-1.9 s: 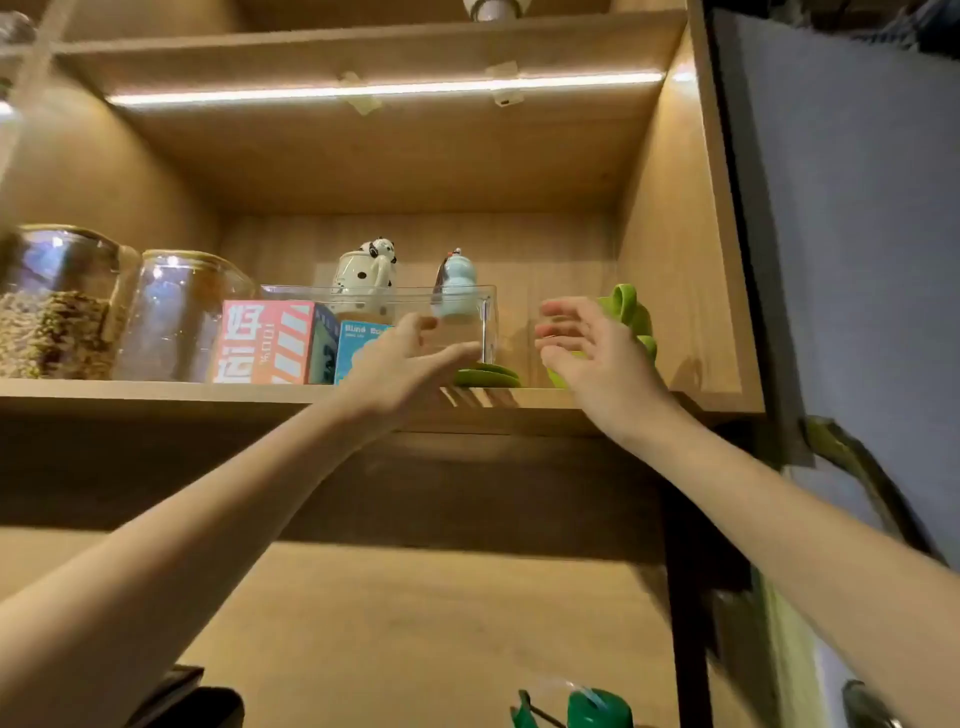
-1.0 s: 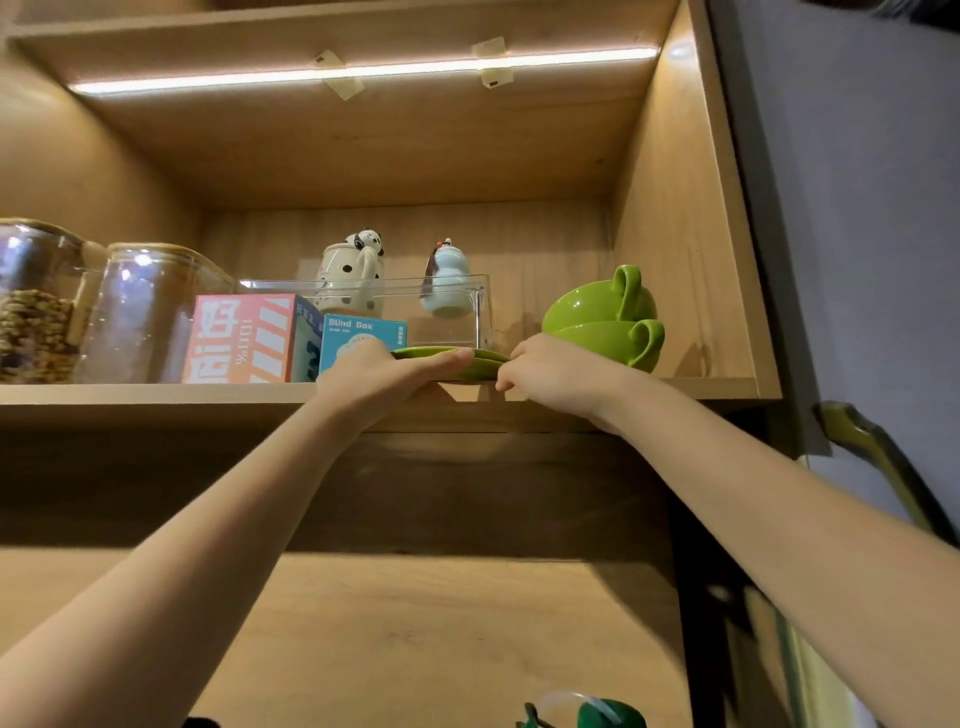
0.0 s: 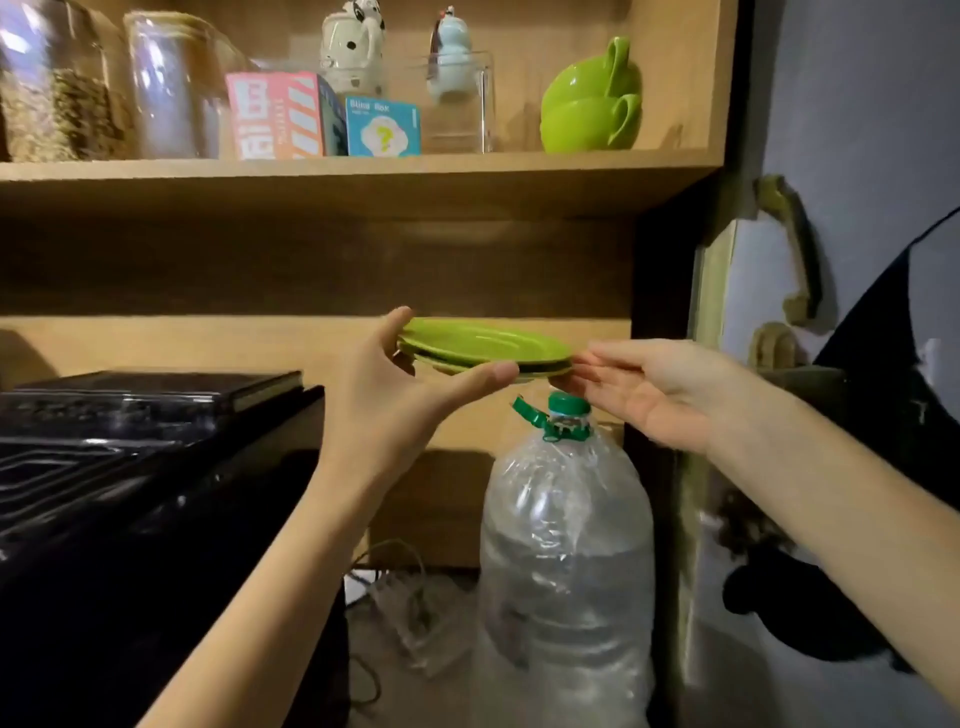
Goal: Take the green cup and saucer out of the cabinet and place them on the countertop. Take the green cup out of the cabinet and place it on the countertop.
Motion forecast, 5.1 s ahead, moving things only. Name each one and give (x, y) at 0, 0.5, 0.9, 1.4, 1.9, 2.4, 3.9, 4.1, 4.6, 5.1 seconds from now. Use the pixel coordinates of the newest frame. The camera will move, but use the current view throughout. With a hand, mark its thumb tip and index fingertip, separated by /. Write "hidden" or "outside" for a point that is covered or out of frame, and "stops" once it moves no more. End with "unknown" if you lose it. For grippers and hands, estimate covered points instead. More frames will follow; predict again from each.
green saucer: (486, 344) outside outside outside outside stops
green saucer: (483, 369) outside outside outside outside outside stops
green cup: (590, 84) hidden hidden hidden hidden hidden (599, 80) (598, 80) (595, 31) (592, 160)
green cup: (590, 125) hidden hidden hidden hidden hidden (601, 124) (602, 124) (594, 94) (588, 220)
left hand: (531, 373)/(418, 296) outside outside outside outside outside (622, 120)/(590, 124) (621, 112)/(580, 147) (615, 78)/(568, 110) (634, 221)/(578, 196)
right hand: (578, 356)/(563, 356) outside outside outside outside outside (640, 106)/(630, 111) (640, 108)/(631, 108) (666, 23)/(642, 56) (699, 171)/(647, 208)

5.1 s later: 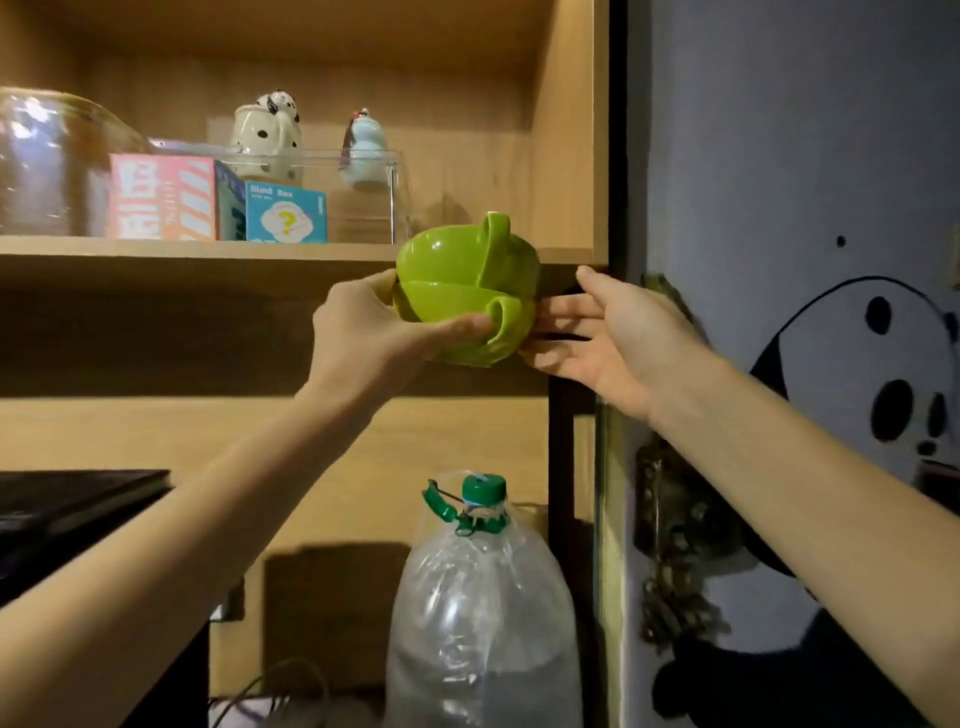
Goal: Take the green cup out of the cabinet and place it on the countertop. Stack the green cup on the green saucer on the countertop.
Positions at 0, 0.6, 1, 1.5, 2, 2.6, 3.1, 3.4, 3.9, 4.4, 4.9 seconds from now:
green cup: (468, 261) outside outside outside outside outside stops
green cup: (463, 320) outside outside outside outside outside stops
left hand: (502, 326)/(456, 294) outside outside outside outside outside outside unknown
right hand: (571, 274)/(531, 305) outside outside outside outside outside outside outside outside outside outside

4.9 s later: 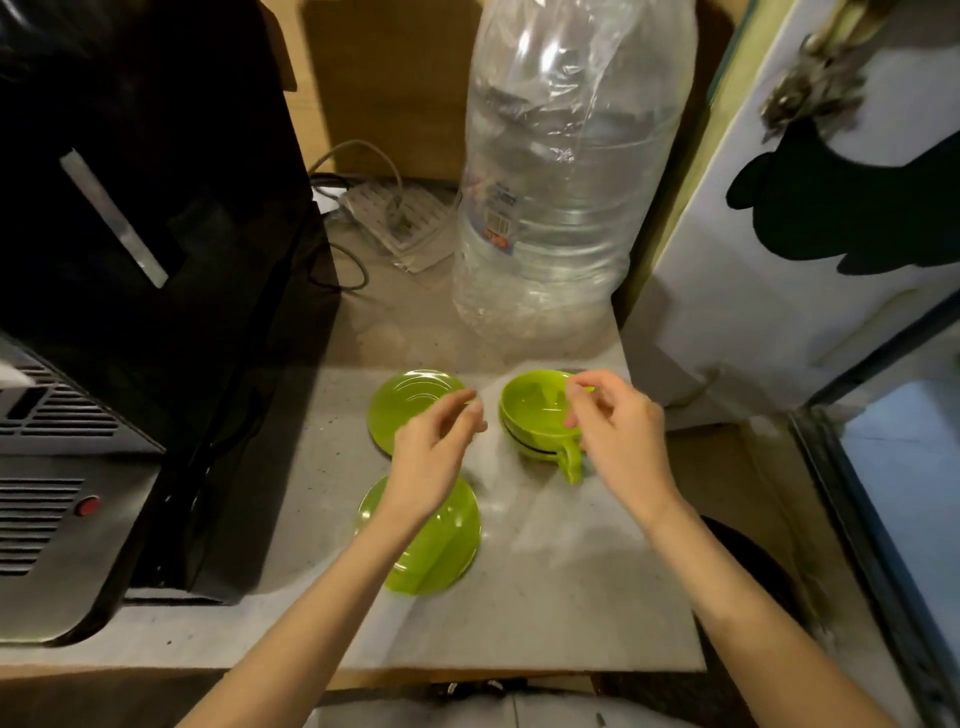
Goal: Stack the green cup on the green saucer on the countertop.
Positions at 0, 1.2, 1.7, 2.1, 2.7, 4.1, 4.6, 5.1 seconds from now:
green saucer: (423, 536) (423, 536) (423, 536) (423, 536) (423, 536) (423, 536) (423, 536) (424, 556)
green cup: (542, 407) (423, 384) (420, 396) stops
green cup: (537, 443) (537, 443) (537, 443) (537, 443) (544, 415) (416, 513) stops
left hand: (479, 405)/(478, 393) (391, 404)/(372, 377) (389, 416)/(368, 388) (406, 382)/(394, 364) (521, 431)/(507, 409) (374, 544)/(364, 507) (338, 518)/(349, 529) (382, 570)/(370, 541)
right hand: (568, 388)/(560, 390) (466, 386)/(465, 377) (457, 396)/(459, 391) (481, 381)/(478, 372) (575, 414)/(577, 391) (463, 502)/(456, 486) (487, 470)/(480, 477) (477, 517)/(468, 506)

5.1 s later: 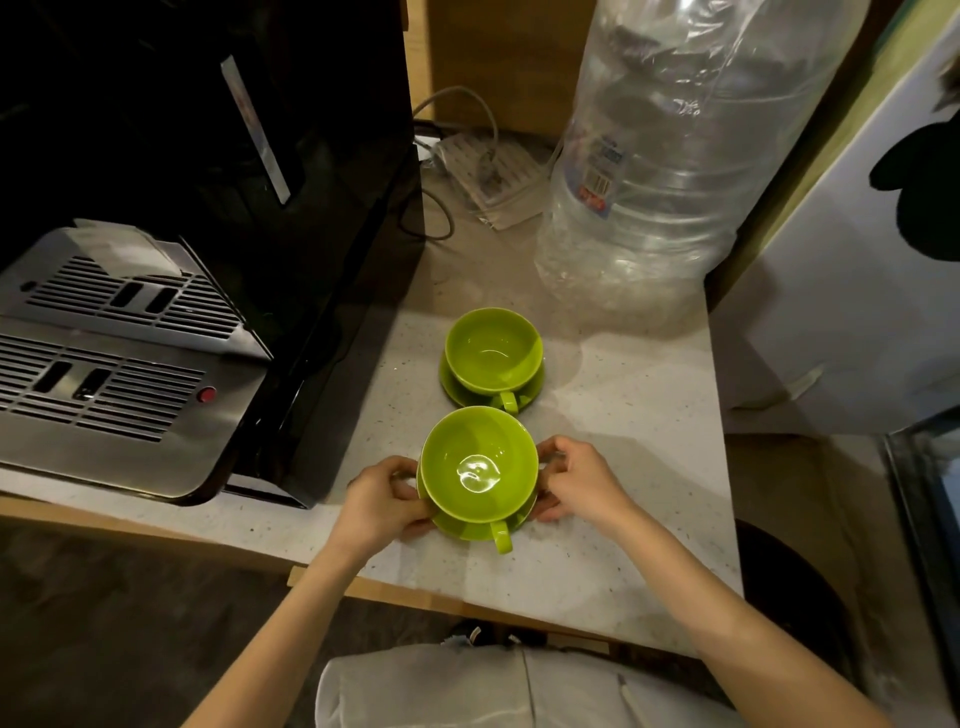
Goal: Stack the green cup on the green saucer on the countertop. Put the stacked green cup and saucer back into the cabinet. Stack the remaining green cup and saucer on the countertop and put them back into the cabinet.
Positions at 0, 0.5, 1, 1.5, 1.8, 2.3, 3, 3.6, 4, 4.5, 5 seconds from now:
green saucer: (477, 503) (506, 489) (731, 148) hidden hidden hidden hidden hidden hidden hidden hidden
green cup: (478, 464) (514, 435) outside hidden hidden hidden hidden hidden hidden hidden hidden
left hand: (439, 506)/(430, 477) (465, 487)/(461, 449) (679, 71)/(699, 75) unknown
right hand: (534, 476)/(527, 463) (574, 462)/(566, 445) (902, 112)/(897, 101) unknown

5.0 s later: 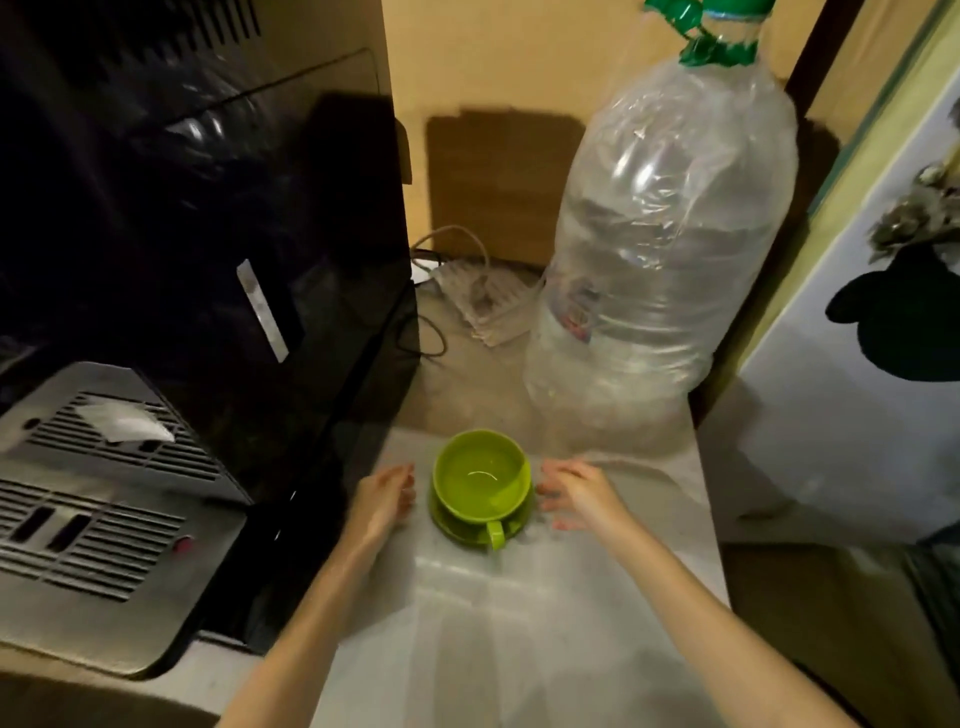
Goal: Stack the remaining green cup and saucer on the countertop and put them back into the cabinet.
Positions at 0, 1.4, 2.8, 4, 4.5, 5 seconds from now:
green saucer: (482, 509) (705, 26) hidden hidden outside outside
green cup: (482, 476) outside hidden hidden hidden hidden
left hand: (407, 468)/(417, 471) (570, 35)/(591, 37) outside unknown
right hand: (548, 472)/(538, 469) (787, 51)/(786, 47) outside unknown

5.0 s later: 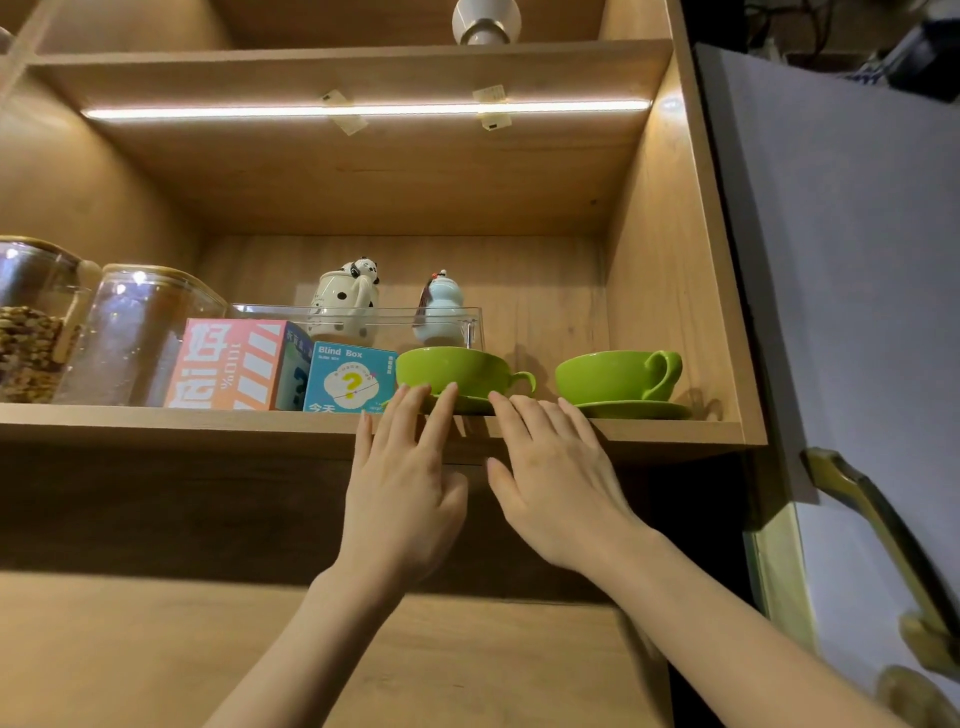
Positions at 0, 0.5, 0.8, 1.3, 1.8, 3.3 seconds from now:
left hand: (456, 459)/(452, 366) (453, 470)/(452, 373) (446, 467)/(445, 373) (585, 433)/(575, 392) (587, 436)/(595, 394) (541, 523)/(556, 404)
right hand: (481, 449)/(487, 379) (478, 451)/(487, 379) (474, 449)/(478, 379) (615, 488)/(621, 421) (659, 448)/(629, 387) (659, 458)/(670, 372)

